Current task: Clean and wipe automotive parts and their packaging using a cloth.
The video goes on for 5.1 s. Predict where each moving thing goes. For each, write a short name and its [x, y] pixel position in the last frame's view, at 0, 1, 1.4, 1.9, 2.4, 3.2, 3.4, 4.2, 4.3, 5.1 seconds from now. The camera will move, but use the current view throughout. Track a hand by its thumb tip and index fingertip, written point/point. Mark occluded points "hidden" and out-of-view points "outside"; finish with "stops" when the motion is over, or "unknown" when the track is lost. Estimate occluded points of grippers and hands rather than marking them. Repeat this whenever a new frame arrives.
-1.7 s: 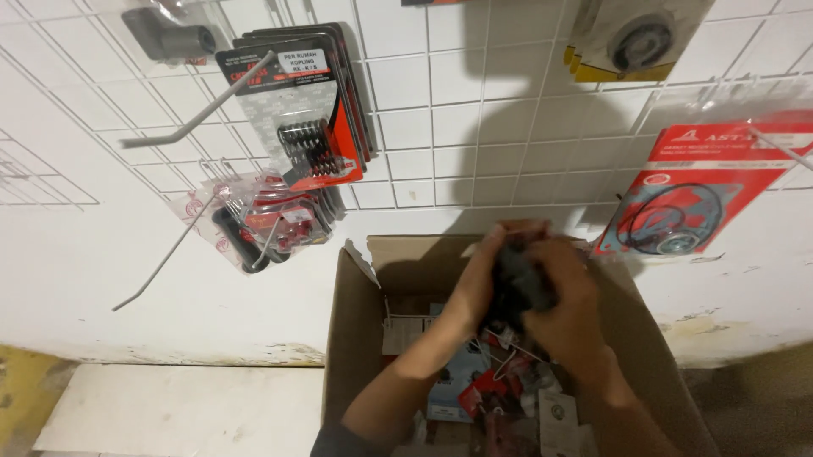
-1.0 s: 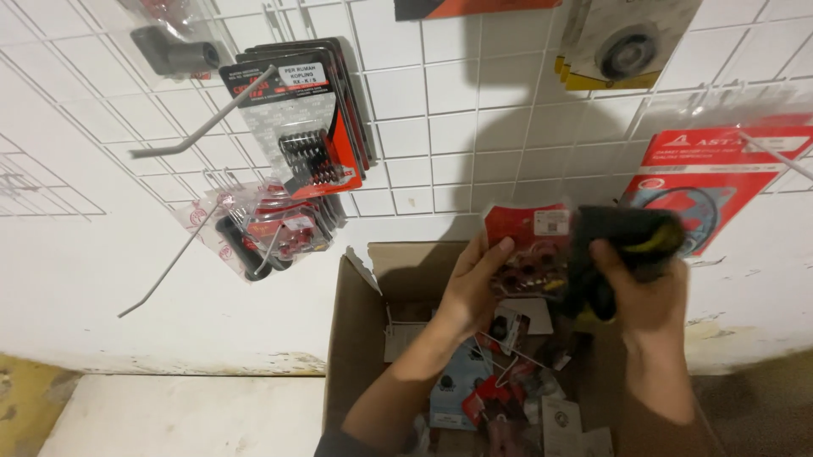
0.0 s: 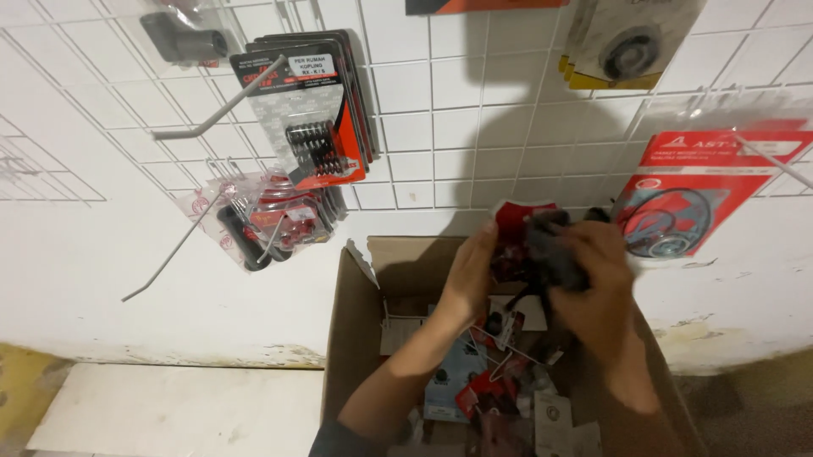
dark grey and yellow cloth: [556, 254] [440, 366] [440, 366] [440, 366] [440, 366] [440, 366] [440, 366] [477, 309] [482, 305] [515, 297]
red blister pack of rollers: [518, 241] [410, 262] [292, 291] [255, 270] [262, 249] [290, 243] stops
red blister pack of rollers: [498, 434] [498, 434] [498, 434] [498, 434] [498, 434] [498, 434] [498, 434] [498, 434] [506, 427] [500, 259]
left hand: [503, 208]/[518, 196] [375, 245]/[385, 239] [272, 280]/[273, 278] [232, 258]/[242, 260] [244, 241]/[248, 239] [381, 327]/[378, 310] [458, 335]/[453, 314] [517, 433]/[514, 417] [497, 409]/[499, 404] [476, 236]/[486, 211]
right hand: [560, 281]/[552, 241] [451, 270]/[451, 255] [335, 283]/[335, 276] [297, 267]/[297, 256] [300, 249]/[299, 233] [461, 350]/[455, 311] [456, 383]/[467, 339] [490, 326]/[491, 296] [496, 320]/[492, 293] [534, 299]/[525, 246]

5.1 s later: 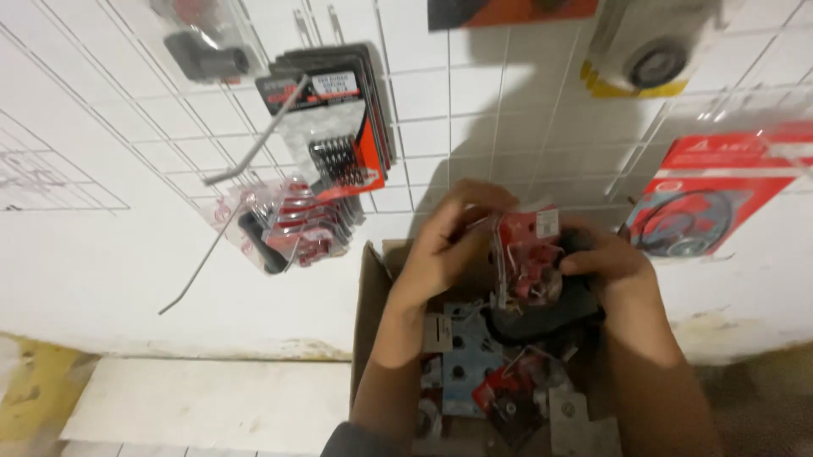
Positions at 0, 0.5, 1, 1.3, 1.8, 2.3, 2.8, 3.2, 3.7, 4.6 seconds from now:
dark grey and yellow cloth: [553, 308] [620, 177] hidden hidden [428, 255] hidden hidden hidden [470, 212] hidden
red blister pack of rollers: [527, 258] [490, 204] [486, 219] [490, 236] [489, 239] [488, 243] [493, 243] hidden hidden [515, 247]
left hand: [494, 226]/[507, 200] [470, 191]/[488, 154] [470, 189]/[508, 167] [463, 202]/[483, 210] [491, 256]/[482, 207] [472, 210]/[497, 204] [478, 213]/[512, 212] [493, 220]/[533, 202] [487, 225]/[522, 206] [494, 234]/[533, 213]
right hand: [549, 284]/[539, 229] [602, 221]/[633, 186] [497, 258]/[509, 226] [517, 241]/[519, 211] [475, 278]/[485, 249] [517, 238]/[526, 222] [513, 238]/[526, 218] [505, 259]/[513, 228] [505, 271]/[503, 253] [552, 231]/[566, 205]

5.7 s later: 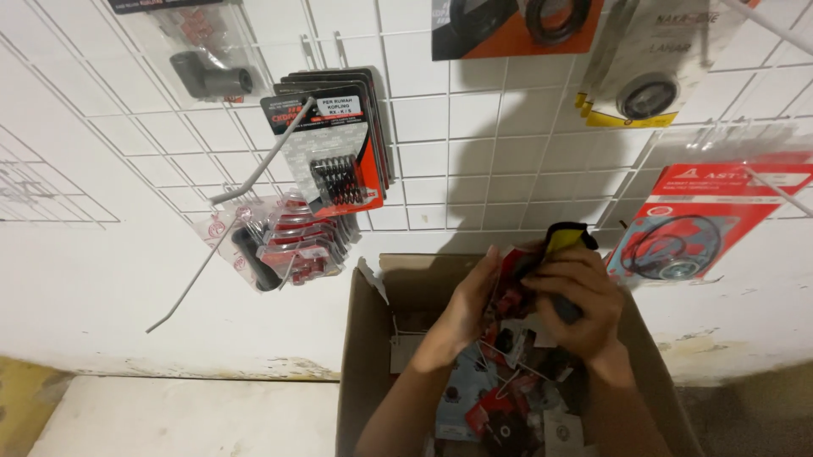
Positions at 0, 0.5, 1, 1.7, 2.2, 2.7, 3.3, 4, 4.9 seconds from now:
dark grey and yellow cloth: [563, 260] [579, 261] [559, 275] [532, 287] [524, 296] [538, 288] [524, 299] [521, 296] [559, 299]
red blister pack of rollers: [512, 283] [523, 278] [510, 268] [485, 246] [490, 247] [510, 267] [512, 256] [515, 257] [529, 284]
left hand: [493, 234]/[512, 241] [503, 243]/[547, 254] [469, 225]/[499, 223] [431, 234]/[471, 215] [445, 234]/[495, 212] [490, 240]/[517, 243] [495, 236]/[516, 239] [491, 239]/[513, 242] [521, 252]/[532, 256]
right hand: [535, 285]/[526, 281] [549, 288]/[542, 279] [539, 287]/[532, 269] [506, 302]/[507, 299] [502, 322]/[502, 305] [532, 279]/[523, 270] [512, 303]/[506, 296] [500, 304]/[493, 296] [569, 264]/[569, 252]

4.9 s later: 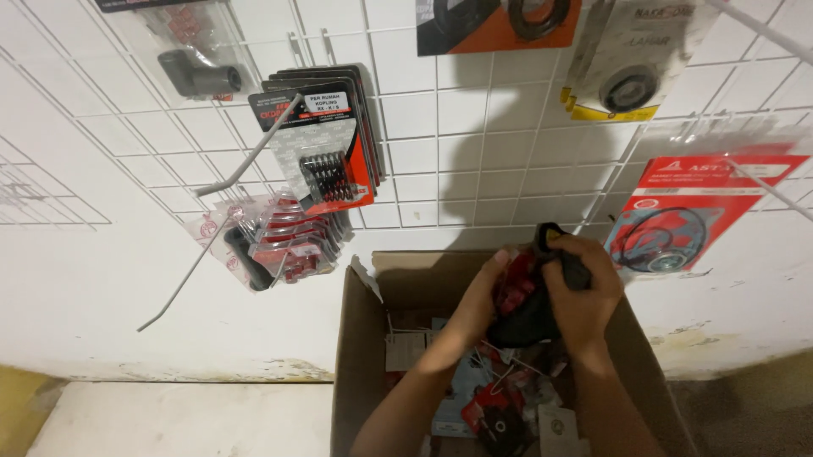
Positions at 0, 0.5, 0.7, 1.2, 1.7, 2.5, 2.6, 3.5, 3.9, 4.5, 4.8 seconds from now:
dark grey and yellow cloth: [544, 294] [536, 293] [545, 289] [539, 292] [525, 296] [497, 278] [489, 278] [570, 296] [552, 276] [517, 280] [536, 265]
red blister pack of rollers: [516, 282] [513, 293] [515, 287] [515, 296] [503, 299] [491, 243] [473, 239] [507, 272] [507, 276] [502, 252] [501, 278]
left hand: [507, 250]/[519, 254] [513, 239]/[517, 241] [509, 249]/[518, 254] [515, 261]/[548, 254] [494, 253]/[519, 249] [472, 255]/[488, 258] [457, 244]/[473, 241] [483, 234]/[502, 225] [494, 239]/[511, 226] [472, 235]/[502, 233] [485, 231]/[522, 230]
right hand: [553, 261]/[553, 249] [530, 278]/[527, 268] [547, 266]/[548, 253] [536, 276]/[532, 268] [521, 281]/[521, 276] [473, 330]/[470, 318] [465, 338]/[459, 323] [590, 271]/[599, 250] [543, 275]/[531, 266] [505, 286]/[484, 270] [521, 279]/[505, 263]

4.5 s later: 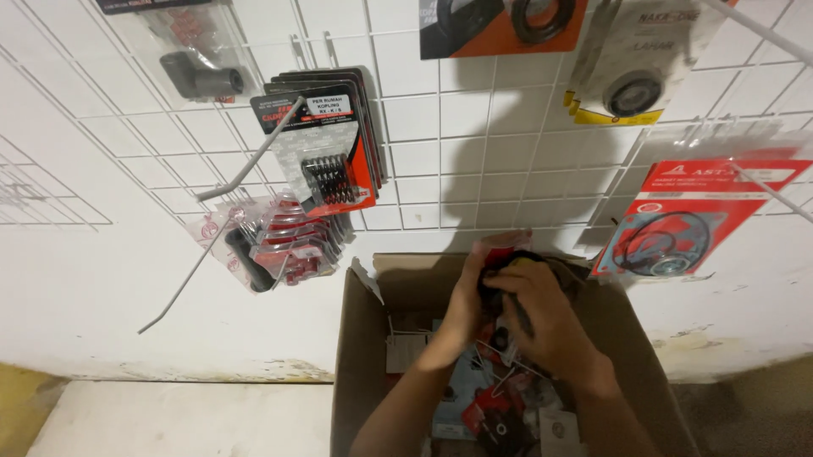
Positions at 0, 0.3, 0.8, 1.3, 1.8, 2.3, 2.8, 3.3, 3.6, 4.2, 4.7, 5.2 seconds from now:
dark grey and yellow cloth: [518, 284] [537, 269] [552, 278] [542, 279] [547, 292] [548, 291] [547, 292] [539, 314] [538, 311] [524, 331] [502, 348] [517, 322]
red blister pack of rollers: [503, 256] [502, 282] [505, 295] [510, 303] [510, 301] [515, 308] [517, 311] [507, 282] [500, 279] [480, 258] [462, 255] [482, 267]
left hand: [473, 239]/[503, 237] [486, 236]/[523, 234] [490, 256]/[530, 252] [502, 262]/[533, 255] [496, 258]/[510, 271] [507, 267]/[514, 259] [503, 272]/[515, 258] [504, 254]/[509, 278] [497, 245]/[509, 276] [465, 243]/[480, 217] [414, 237]/[444, 209] [431, 238]/[475, 217]
right hand: [507, 290]/[485, 274] [522, 284]/[506, 267] [540, 284]/[528, 272] [524, 286]/[512, 279] [544, 274]/[534, 265] [537, 282]/[527, 276] [537, 281]/[527, 274] [545, 274]/[546, 263] [542, 274]/[544, 263] [523, 283]/[527, 266] [497, 299]/[499, 289] [522, 276]/[520, 263]

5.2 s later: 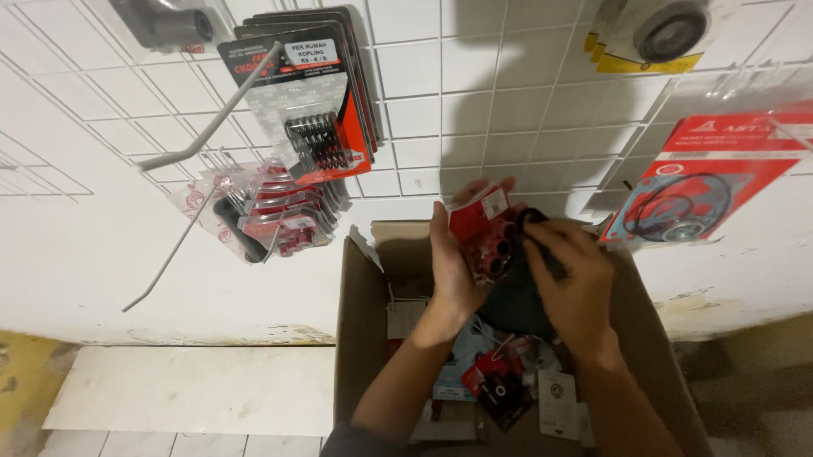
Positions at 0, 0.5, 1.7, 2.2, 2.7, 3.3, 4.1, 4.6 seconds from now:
dark grey and yellow cloth: [521, 289] [496, 322] [518, 314] [521, 290] [523, 341] [556, 311] [522, 293] [507, 321]
red blister pack of rollers: [485, 232] [477, 230] [507, 238] [501, 244] [458, 222] [494, 230] [504, 252] [508, 252]
left hand: [431, 201]/[479, 178] [469, 229]/[468, 188] [492, 225]/[525, 193] [477, 229]/[521, 201] [413, 207]/[438, 180] [482, 208]/[465, 166] [503, 223]/[520, 230] [500, 217]/[512, 248]
right hand: [528, 242]/[526, 228] [488, 288]/[482, 265] [518, 270]/[513, 256] [535, 237]/[533, 222] [494, 285]/[487, 271] [532, 255]/[543, 214] [533, 241]/[533, 232] [519, 265]/[524, 257]

